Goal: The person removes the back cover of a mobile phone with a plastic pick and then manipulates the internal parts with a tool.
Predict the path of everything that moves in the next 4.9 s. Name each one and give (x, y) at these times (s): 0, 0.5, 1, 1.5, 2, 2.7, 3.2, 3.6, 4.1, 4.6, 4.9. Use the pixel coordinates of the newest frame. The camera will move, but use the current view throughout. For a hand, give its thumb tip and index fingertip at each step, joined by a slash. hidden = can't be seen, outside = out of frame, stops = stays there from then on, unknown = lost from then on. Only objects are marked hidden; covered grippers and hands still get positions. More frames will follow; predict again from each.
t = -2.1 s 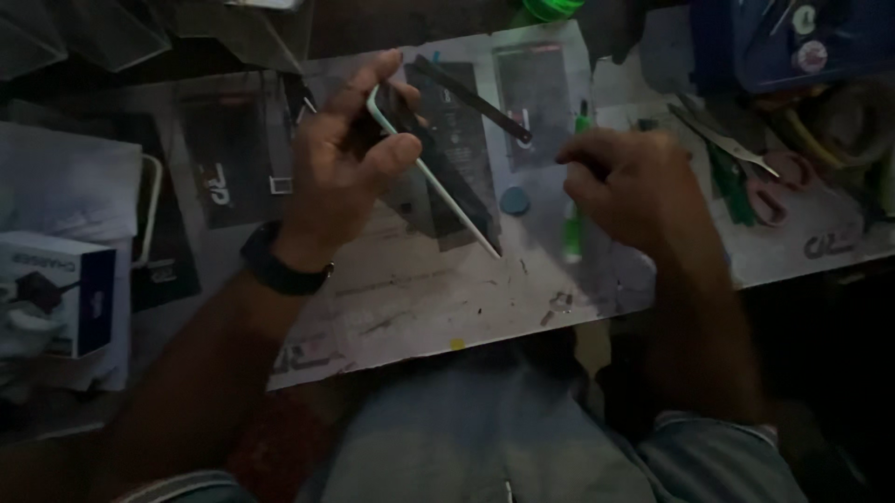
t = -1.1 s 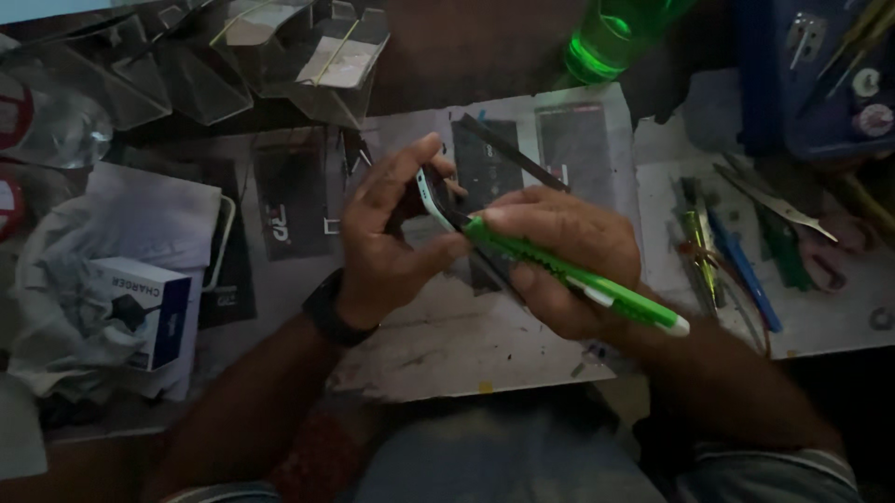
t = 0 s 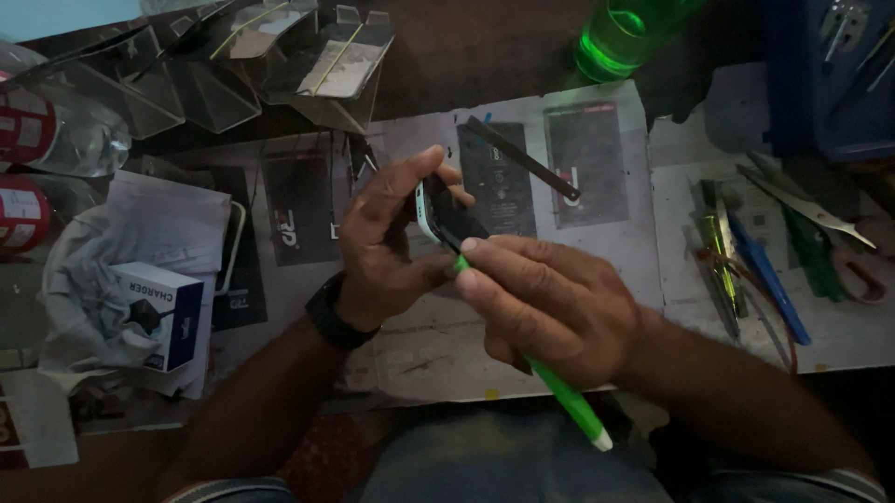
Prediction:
smartphone with pale mint frame: (464, 238) (464, 238) (465, 240) (469, 237) (465, 241) (464, 241) (468, 242) (471, 248) (475, 254) (472, 255) (470, 261)
green utility knife: (538, 361) (529, 367) (539, 368) (588, 311) (583, 301) (584, 297) (584, 291) (582, 290) (579, 269) (568, 277) (575, 281)
left hand: (471, 269)/(434, 157) (472, 275)/(439, 160) (468, 283)/(442, 165) (465, 276)/(444, 157) (459, 281)/(444, 159) (457, 281)/(443, 162) (459, 279)/(445, 162) (459, 278)/(444, 158) (455, 270)/(443, 164) (453, 264)/(443, 156) (457, 279)/(443, 165)
right hand: (469, 307)/(471, 265) (484, 292)/(471, 268) (481, 292)/(474, 272) (515, 290)/(493, 249) (505, 284)/(486, 244) (505, 289)/(487, 249) (506, 284)/(488, 242) (511, 273)/(489, 236) (516, 263)/(496, 224) (502, 269)/(480, 235) (508, 268)/(490, 231)

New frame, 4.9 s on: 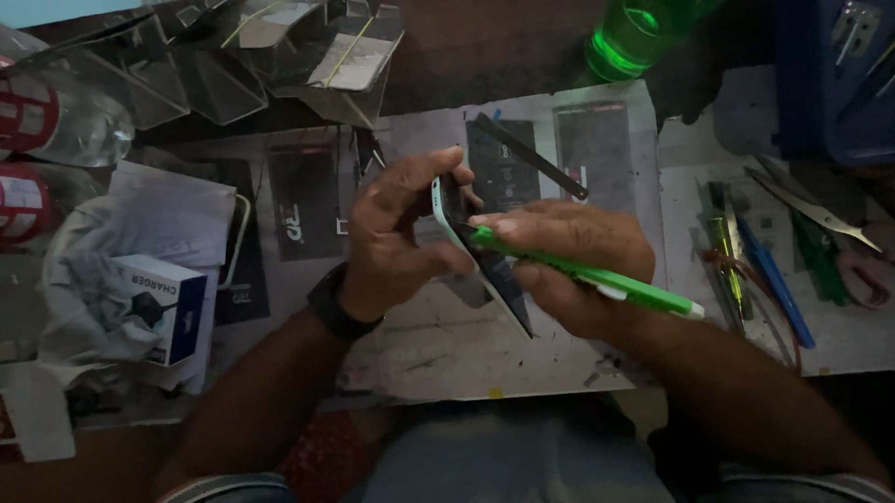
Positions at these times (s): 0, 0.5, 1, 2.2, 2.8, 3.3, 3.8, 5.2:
smartphone with pale mint frame: (478, 254) (477, 254) (468, 239) (454, 226) (451, 221) (449, 222) (450, 218) (462, 230)
green utility knife: (585, 274) (582, 277) (572, 305) (552, 344) (542, 354) (547, 349) (552, 341) (588, 381)
left hand: (465, 273)/(453, 159) (465, 270)/(449, 157) (480, 262)/(445, 158) (501, 263)/(439, 174) (498, 257)/(435, 174) (493, 258)/(431, 172) (492, 254)/(434, 168) (419, 208)/(431, 145)
right hand: (517, 261)/(502, 223) (519, 255)/(498, 221) (510, 263)/(496, 236) (495, 283)/(504, 259) (487, 302)/(486, 264) (484, 281)/(484, 258) (483, 278)/(483, 254) (467, 281)/(463, 120)

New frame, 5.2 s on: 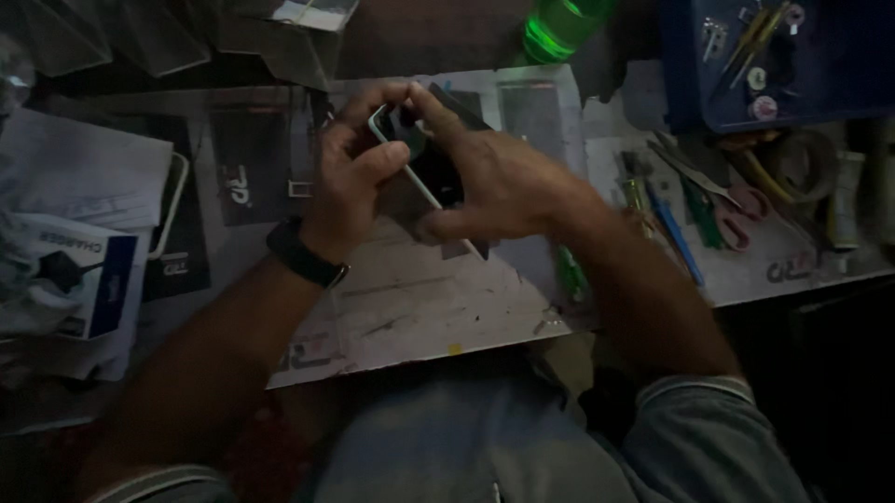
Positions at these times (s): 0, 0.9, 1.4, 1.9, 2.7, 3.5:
smartphone with pale mint frame: (431, 176) (433, 167) (438, 167) (439, 163) (424, 173) (414, 118)
left hand: (397, 148)/(405, 96) (400, 140)/(408, 80) (402, 139)/(412, 81) (404, 138)/(415, 77) (394, 147)/(398, 78) (369, 112)/(356, 77)
right hand: (434, 227)/(430, 79) (432, 214)/(426, 90) (430, 213)/(425, 85) (434, 213)/(433, 87) (427, 217)/(415, 87) (465, 170)/(470, 112)

